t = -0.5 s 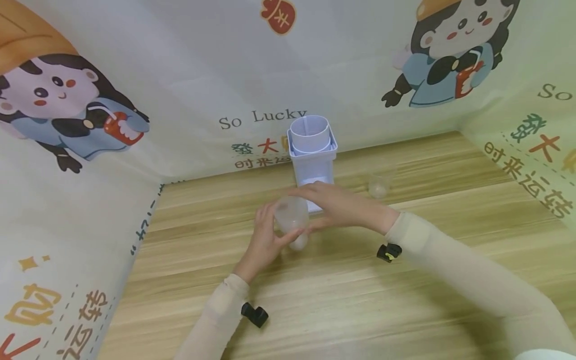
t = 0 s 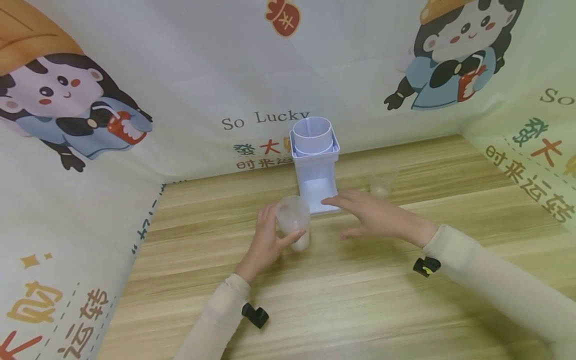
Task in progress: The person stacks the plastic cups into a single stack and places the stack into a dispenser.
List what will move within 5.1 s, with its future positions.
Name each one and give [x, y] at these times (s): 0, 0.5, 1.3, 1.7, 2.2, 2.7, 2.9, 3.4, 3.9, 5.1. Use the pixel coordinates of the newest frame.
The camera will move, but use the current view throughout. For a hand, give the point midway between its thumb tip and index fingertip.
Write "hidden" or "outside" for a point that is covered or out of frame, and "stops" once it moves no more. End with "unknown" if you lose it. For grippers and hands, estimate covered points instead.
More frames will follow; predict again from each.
stack of translucent plastic cups: [295, 221] [295, 220] [295, 222] [295, 222] [295, 221] [294, 222] [294, 222] [295, 224] [293, 224] [299, 189]
clear plastic cup: [382, 183] [382, 183] [382, 179] [381, 183] [370, 195] [342, 195] [324, 190] [289, 187] [287, 210] hidden
left hand: [289, 215] [290, 214] [288, 214] [289, 214] [288, 214] [287, 215] [287, 215] [287, 214] [287, 214] [295, 186]
right hand: [320, 216] [355, 188] [368, 168] [368, 169] [357, 182] [331, 185] [321, 176] [286, 174] [280, 199] [285, 170]

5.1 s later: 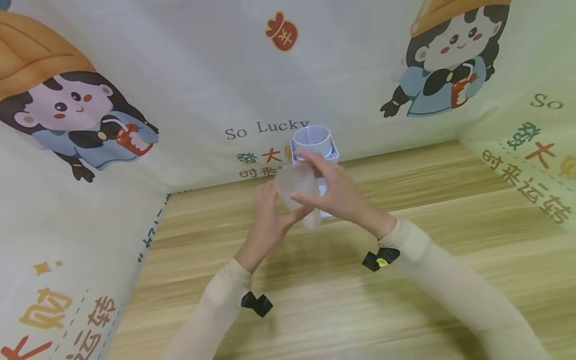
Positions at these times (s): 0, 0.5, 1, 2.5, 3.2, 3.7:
stack of translucent plastic cups: [300, 194] [304, 135] [305, 105] [311, 128] [312, 140] [311, 140]
left hand: [296, 192] [295, 137] [290, 109] [296, 130] [295, 137] [293, 133]
right hand: [287, 176] [291, 108] [294, 77] [299, 106] [301, 121] [307, 119]

